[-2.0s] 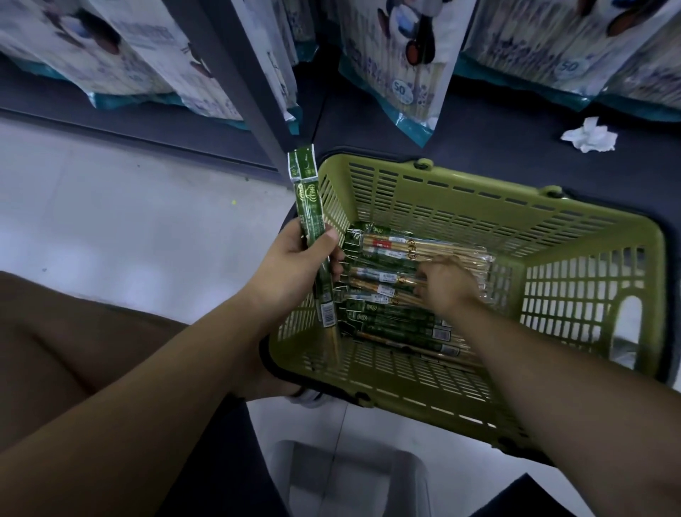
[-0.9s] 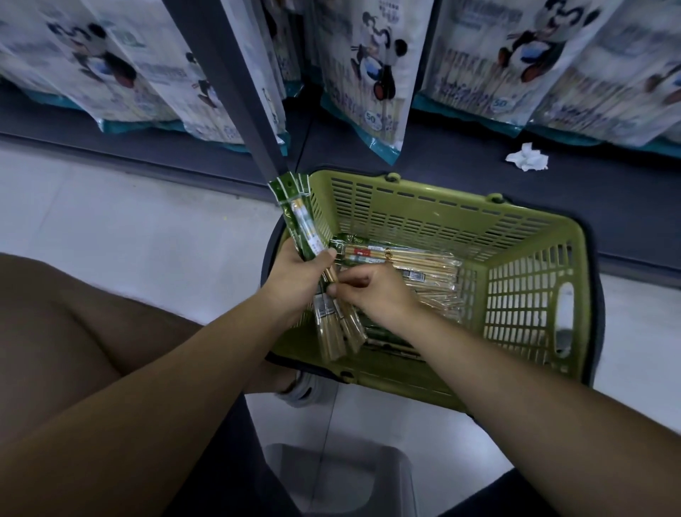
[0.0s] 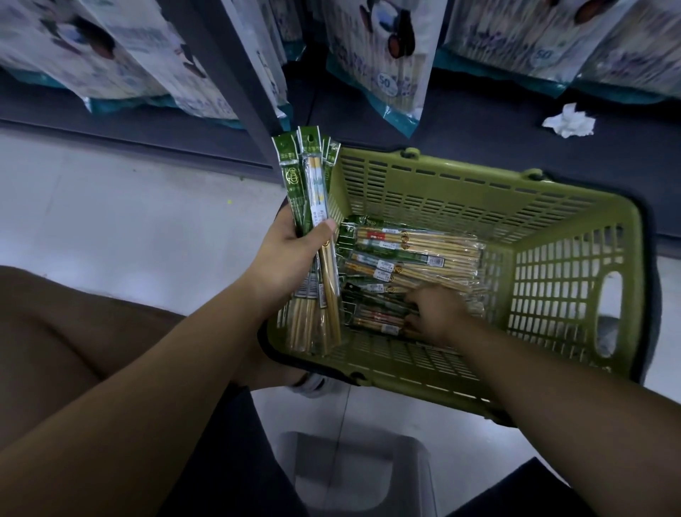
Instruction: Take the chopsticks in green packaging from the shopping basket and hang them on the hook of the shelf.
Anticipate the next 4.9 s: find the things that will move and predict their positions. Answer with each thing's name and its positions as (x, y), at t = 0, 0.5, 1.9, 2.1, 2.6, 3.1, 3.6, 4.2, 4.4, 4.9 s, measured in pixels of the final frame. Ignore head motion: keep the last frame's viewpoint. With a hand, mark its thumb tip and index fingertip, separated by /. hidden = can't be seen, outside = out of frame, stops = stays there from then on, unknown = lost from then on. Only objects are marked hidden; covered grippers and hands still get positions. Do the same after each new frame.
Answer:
bunch of green chopstick packs: (313, 243) (344, 238) hidden hidden hidden hidden hidden hidden hidden hidden
left hand: (331, 218)/(326, 205) (347, 213)/(346, 203) unknown
right hand: (406, 313)/(405, 301) (362, 241)/(367, 219) unknown

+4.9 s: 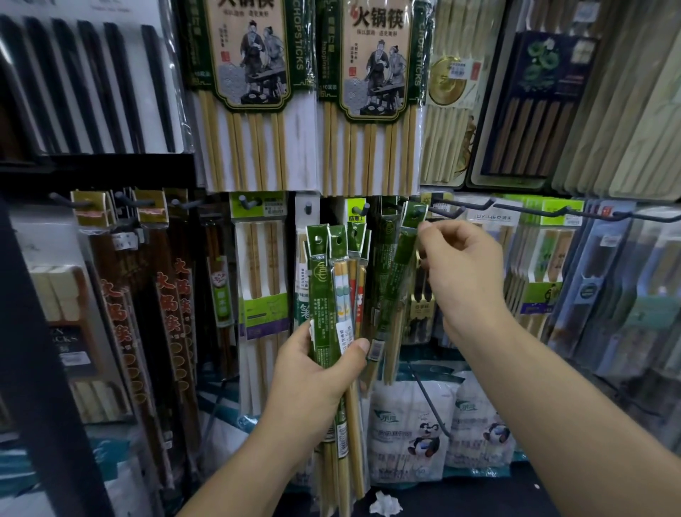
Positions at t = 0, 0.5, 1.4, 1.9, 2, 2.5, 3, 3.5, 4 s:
green chopstick pack: (392, 296) (416, 306) hidden hidden hidden hidden hidden hidden hidden
green chopstick pack with red label: hidden (371, 334) (412, 318) (411, 317) (410, 318) (410, 314) (403, 312) (403, 312) hidden
green chopstick pack with red label: hidden hidden hidden hidden hidden hidden (373, 331) (381, 330) (407, 316)
left hand: (365, 336)/(355, 319) (360, 335)/(354, 319) (356, 337)/(347, 327) (354, 334)/(347, 330) (355, 336)/(348, 330) (357, 337)/(351, 330) (368, 346)/(363, 335) (371, 345)/(360, 329) (371, 347)/(355, 326)
right hand: (423, 220)/(417, 236) (382, 259)/(370, 274) (423, 215)/(414, 249) (420, 219)/(410, 251) (421, 220)/(411, 251) (425, 216)/(414, 241) (394, 255)/(387, 279) (410, 247)/(387, 262) (425, 214)/(413, 229)

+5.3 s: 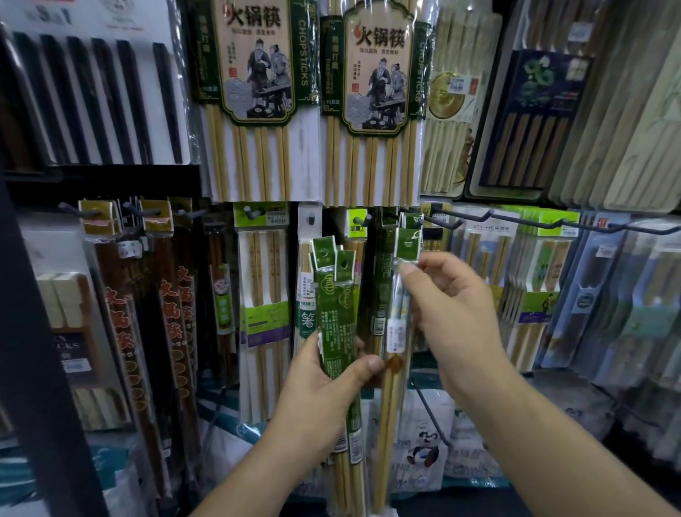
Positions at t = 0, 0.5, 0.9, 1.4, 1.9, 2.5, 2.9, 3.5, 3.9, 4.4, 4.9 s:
green chopstick pack with blue label: (394, 362) (411, 329) (410, 320) (400, 316) (400, 316) hidden hidden hidden hidden hidden hidden
green chopstick pack: hidden hidden hidden (356, 370) (421, 333) (401, 317) (401, 317) (401, 317) hidden hidden hidden
green chopstick pack: hidden hidden hidden hidden hidden hidden (377, 353) (412, 334) (403, 317) stops
green chopstick pack: hidden hidden hidden hidden hidden hidden hidden hidden hidden (363, 348) (422, 325)
left hand: (380, 363)/(365, 341) (365, 338)/(345, 332) (354, 333)/(353, 349) (365, 343)/(365, 335) (350, 331)/(355, 357) (370, 345)/(356, 325) (364, 339)/(361, 334) (348, 332)/(328, 319) (354, 339)/(357, 341) (371, 346)/(361, 318) (342, 335)/(359, 341)
right hand: (401, 263)/(400, 266) (424, 224)/(411, 235) (422, 232)/(416, 249) (371, 274)/(369, 277) (428, 225)/(420, 250) (408, 254)/(406, 267) (404, 256)/(389, 275) (425, 223)/(420, 254) (427, 239)/(432, 253) (387, 263)/(375, 280) (431, 223)/(423, 251)

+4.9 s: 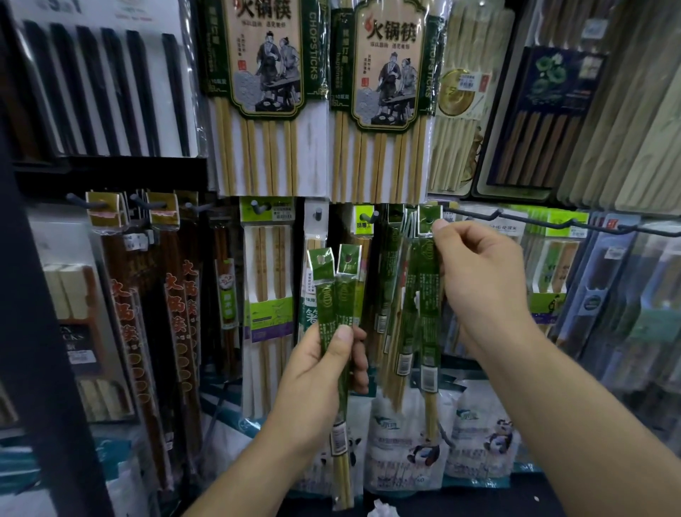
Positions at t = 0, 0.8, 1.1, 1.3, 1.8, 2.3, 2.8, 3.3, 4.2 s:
bunch of green chopstick packs: (336, 373) (352, 374) (351, 374) (353, 375) (339, 379) (355, 378) (412, 338) (422, 334) (407, 309)
green chopstick pack: (430, 323) (415, 313) (415, 313) (415, 313) hidden hidden hidden hidden hidden
green chopstick pack: hidden hidden (369, 364) (372, 365) (425, 319) (411, 310) hidden hidden hidden
left hand: (347, 331)/(364, 339) (366, 338)/(388, 342) (374, 338)/(392, 324) (377, 342)/(395, 325) (356, 322)/(375, 334) (362, 335)/(370, 345) (421, 299)/(430, 304) (429, 281)/(426, 288) (415, 265)/(394, 242)
right hand: (439, 221)/(430, 249) (424, 245)/(421, 260) (393, 273)/(382, 291) (390, 271)/(385, 286) (441, 219)/(436, 248) (435, 228)/(432, 251) (431, 243)/(424, 262) (429, 225)/(426, 244) (424, 256)/(421, 233)

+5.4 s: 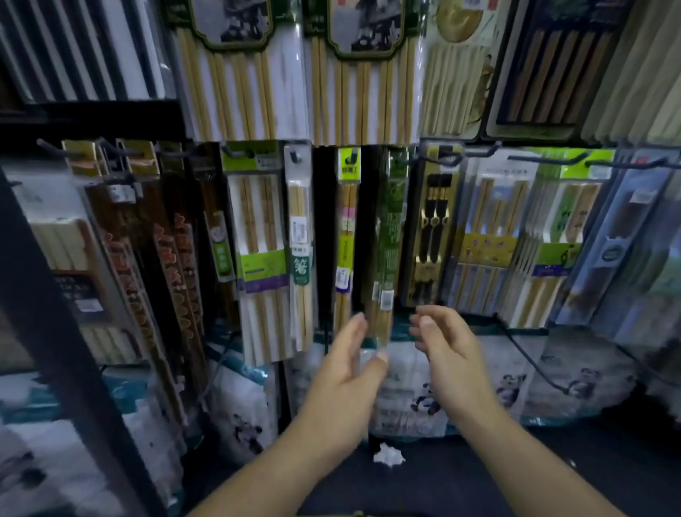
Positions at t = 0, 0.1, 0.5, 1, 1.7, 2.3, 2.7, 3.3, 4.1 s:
left hand: (380, 346)/(367, 307) (358, 399)/(365, 381) outside outside outside outside outside outside outside
right hand: (419, 315)/(409, 310) (395, 375)/(392, 375) outside outside outside outside outside outside outside

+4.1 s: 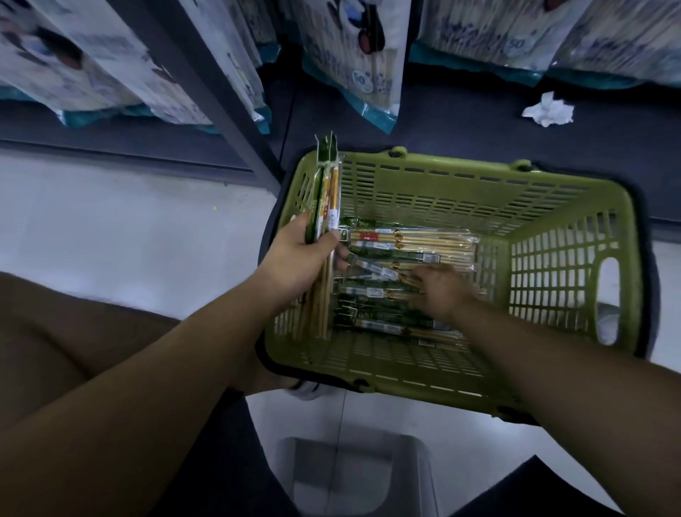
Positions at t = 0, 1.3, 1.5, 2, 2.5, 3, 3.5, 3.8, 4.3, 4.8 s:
bunch of green chopstick packs: (322, 240) (334, 247) (331, 250) (330, 246) (328, 244) (395, 206) (490, 105) hidden hidden hidden
green chopstick pack: hidden hidden hidden hidden (397, 274) (416, 187) (550, 71) hidden hidden hidden
left hand: (335, 228)/(332, 222) (353, 223)/(333, 214) (349, 229)/(330, 218) (355, 227)/(317, 210) (353, 227)/(312, 208) (406, 184)/(349, 174) (533, 32)/(530, 4) unknown
right hand: (408, 301)/(412, 275) (368, 265)/(376, 284) (409, 308)/(408, 284) (416, 321)/(412, 291) (420, 299)/(418, 284) (393, 212)/(403, 172) (524, 94)/(525, 49) unknown

